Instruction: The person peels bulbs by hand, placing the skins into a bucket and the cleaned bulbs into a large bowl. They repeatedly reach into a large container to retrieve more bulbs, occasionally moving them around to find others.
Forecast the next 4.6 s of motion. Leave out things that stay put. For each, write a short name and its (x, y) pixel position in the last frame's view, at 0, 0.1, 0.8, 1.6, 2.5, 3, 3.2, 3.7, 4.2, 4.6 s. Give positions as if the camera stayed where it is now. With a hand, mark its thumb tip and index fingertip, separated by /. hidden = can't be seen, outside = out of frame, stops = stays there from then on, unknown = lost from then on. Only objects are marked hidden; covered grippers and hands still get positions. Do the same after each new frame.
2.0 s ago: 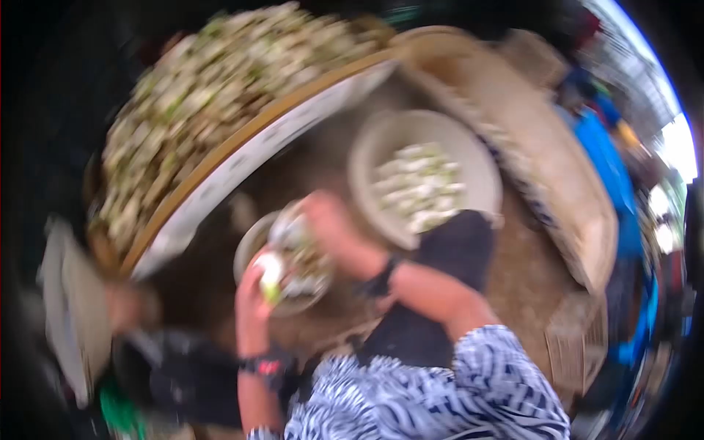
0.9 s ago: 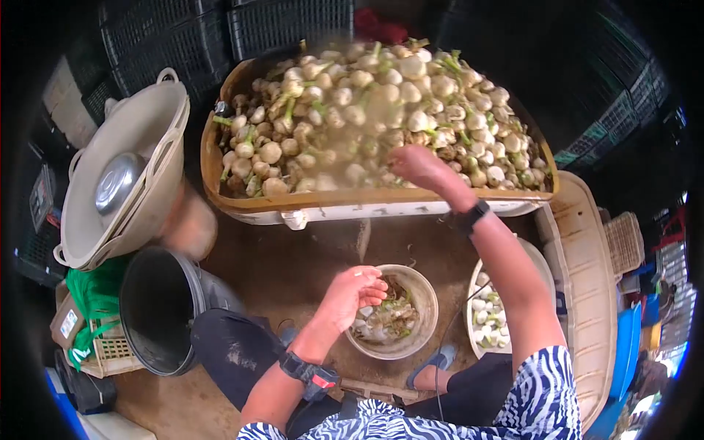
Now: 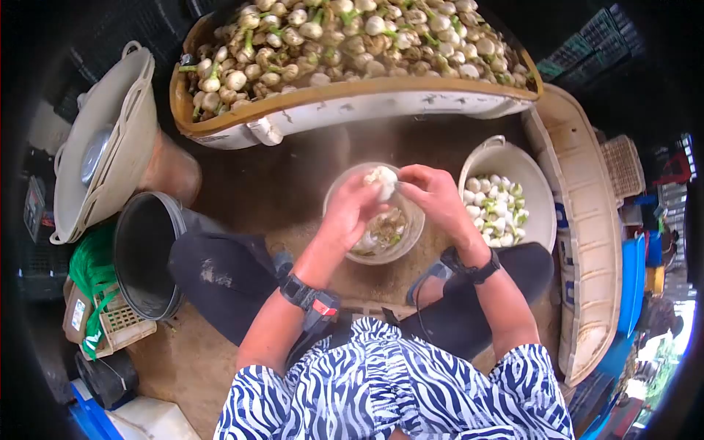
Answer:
white bulb with green stem: (381, 181) (385, 186) (391, 204) (376, 214) (379, 214) hidden hidden hidden hidden hidden
left hand: (378, 184)/(381, 170) (383, 189)/(386, 175) (385, 205)/(388, 188) (383, 219)/(384, 190) (390, 225)/(388, 203) (459, 202)/(453, 172) (391, 176)/(390, 159) (278, 137)/(280, 130) (267, 133)/(269, 125) (260, 120)/(262, 114)
right hand: (404, 186)/(400, 178) (408, 189)/(404, 182) (427, 180)/(424, 182) (395, 210)/(391, 205) (410, 196)/(404, 197) (383, 222)/(383, 204) (375, 201)/(370, 184) (224, 69)/(215, 70) (232, 90)/(234, 89) (251, 79)/(249, 66)

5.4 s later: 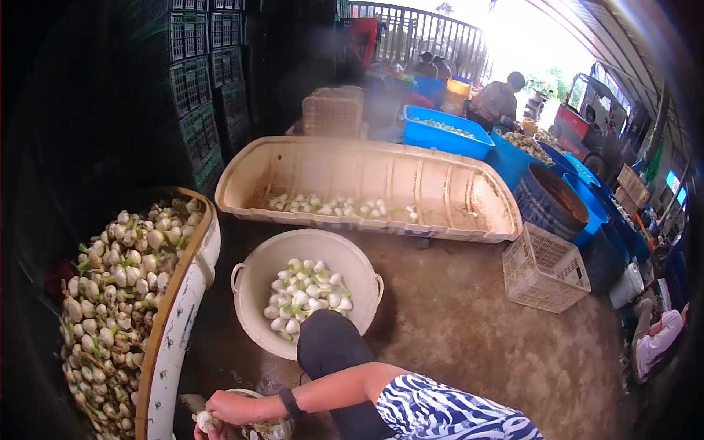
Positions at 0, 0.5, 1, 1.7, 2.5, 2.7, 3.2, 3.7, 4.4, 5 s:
white bulb with thin green stem: (206, 421) (210, 416) (209, 430) (211, 439) (223, 429) (223, 434) (216, 421) outside hidden hidden
left hand: (210, 423)/(203, 420) (214, 418)/(205, 417) (210, 428)/(203, 425) (201, 438)/(208, 427) (229, 435)/(218, 423) (223, 439)/(220, 425) (220, 428)/(210, 417) outside (199, 437)/(196, 428) outside
right hand: (215, 414)/(215, 417) (218, 412)/(220, 410) (219, 412)/(219, 408) (218, 433)/(212, 432) (225, 414)/(226, 414) (223, 422)/(225, 422) (220, 414)/(219, 414) (248, 429)/(237, 423) (126, 393)/(123, 390) outside

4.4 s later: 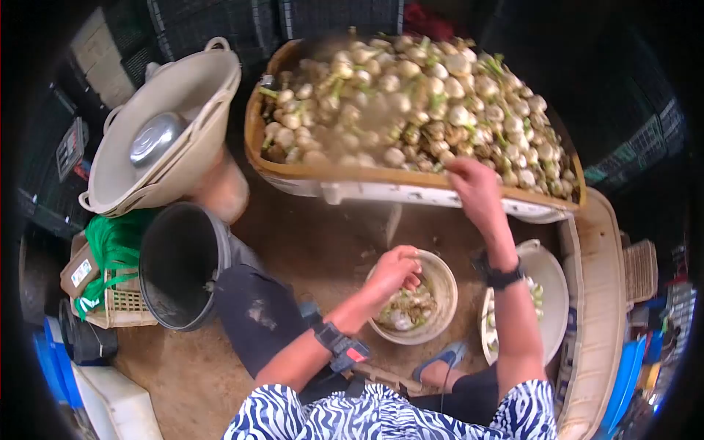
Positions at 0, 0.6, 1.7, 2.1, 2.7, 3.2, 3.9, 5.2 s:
large white bulb with thick green stem: hidden hidden (441, 275) (445, 281) (429, 292) (454, 314) (468, 327) (452, 297)
left hand: (417, 264)/(417, 253) (379, 230)/(384, 226) (432, 282)/(426, 261) (436, 285)/(430, 267) (410, 272)/(419, 267) (431, 279)/(441, 277) (461, 323)/(464, 292) (443, 304)/(444, 287)
right hand: (454, 173)/(451, 166) (295, 166)/(297, 161) (450, 276)/(448, 269) (452, 279)/(452, 280) (456, 278)/(451, 267) (449, 307)/(446, 301) (451, 318)/(448, 308) (459, 290)/(453, 290)

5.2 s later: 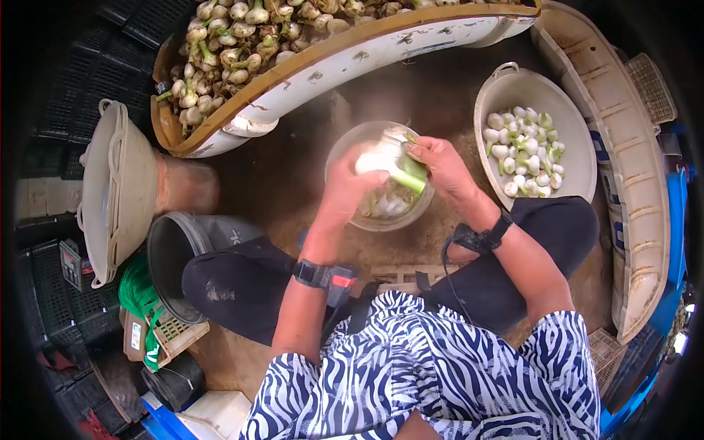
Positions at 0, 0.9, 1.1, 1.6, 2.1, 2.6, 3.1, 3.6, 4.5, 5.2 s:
large white bulb with thick green stem: (376, 162) (368, 159) (364, 156) (389, 150) (512, 112) (456, 114) (566, 163) stops
white bulb with short green stem: hidden hidden hidden hidden hidden hidden hidden (304, 13) (360, 159) (340, 188)
left hand: (385, 174)/(383, 153) (364, 164)/(368, 148) (332, 149)/(355, 140) (388, 166)/(391, 151) (401, 163)/(392, 140) (399, 131)/(399, 131) (360, 158)/(365, 135) (316, 116)/(322, 110) (365, 163)/(349, 144) (334, 193)/(343, 167)
right hand: (407, 149)/(400, 152) (399, 156)/(395, 156) (401, 158)/(402, 161) (405, 132)/(401, 131) (529, 96)/(522, 99) (481, 96)/(465, 96) outside (304, 21)/(295, 8) (387, 157)/(385, 151) (404, 152)/(394, 143)

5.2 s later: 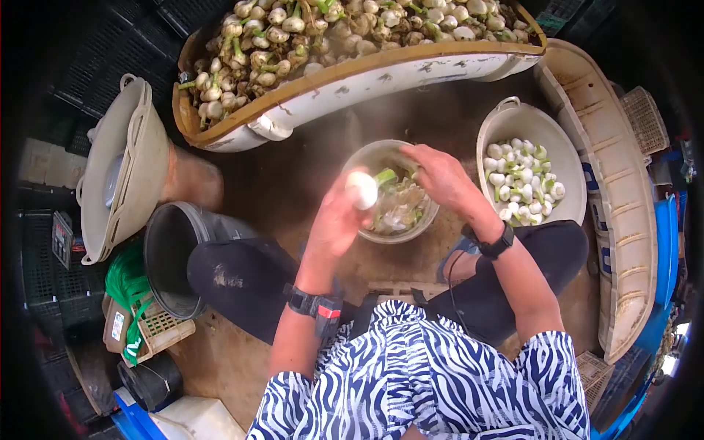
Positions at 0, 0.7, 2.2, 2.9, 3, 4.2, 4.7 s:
white bulb with short green stem: (362, 190) (387, 182) (486, 132) hidden hidden hidden hidden
large white bulb with long green stem: hidden hidden hidden hidden hidden (382, 176) (378, 191)
left hand: (357, 194)/(366, 172) (393, 198)/(387, 155) (403, 200)/(405, 191) (356, 170)/(356, 167) (354, 167)/(355, 163) (394, 181)/(380, 167) (376, 192)/(376, 171)
right hand: (418, 166)/(410, 158) (403, 181)/(401, 184) (499, 131)/(500, 117) (367, 29)/(362, 23) (368, 33)/(364, 28) (409, 173)/(409, 174) (433, 152)/(435, 152)

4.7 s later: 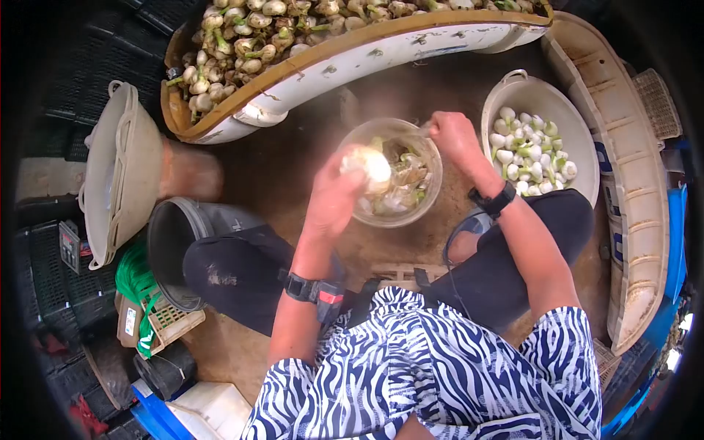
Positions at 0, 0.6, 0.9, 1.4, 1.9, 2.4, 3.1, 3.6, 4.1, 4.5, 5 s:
large white bulb with long green stem: (367, 169) (357, 179) (363, 184) (377, 178) (373, 173) (378, 177) (374, 153) (352, 142) (366, 151) (350, 137) (370, 148)
left hand: (364, 170)/(365, 149) (348, 164)/(366, 162) (359, 172)/(376, 166) (387, 190)/(379, 157) (380, 190)/(377, 151) (379, 169)/(387, 153) (370, 165)/(368, 145) (329, 154)/(345, 137) (377, 168)/(364, 130) (352, 153)/(345, 121) (385, 161)/(363, 125)
right hand: (429, 127)/(432, 127) (387, 181)/(386, 176) (389, 172)/(390, 167) (403, 143)/(400, 148) (399, 173)/(399, 174) (391, 160)/(388, 166) (399, 154)/(401, 158) (400, 184)/(402, 185) (395, 152)/(397, 161) (391, 175)/(397, 180) (398, 142)/(396, 147)

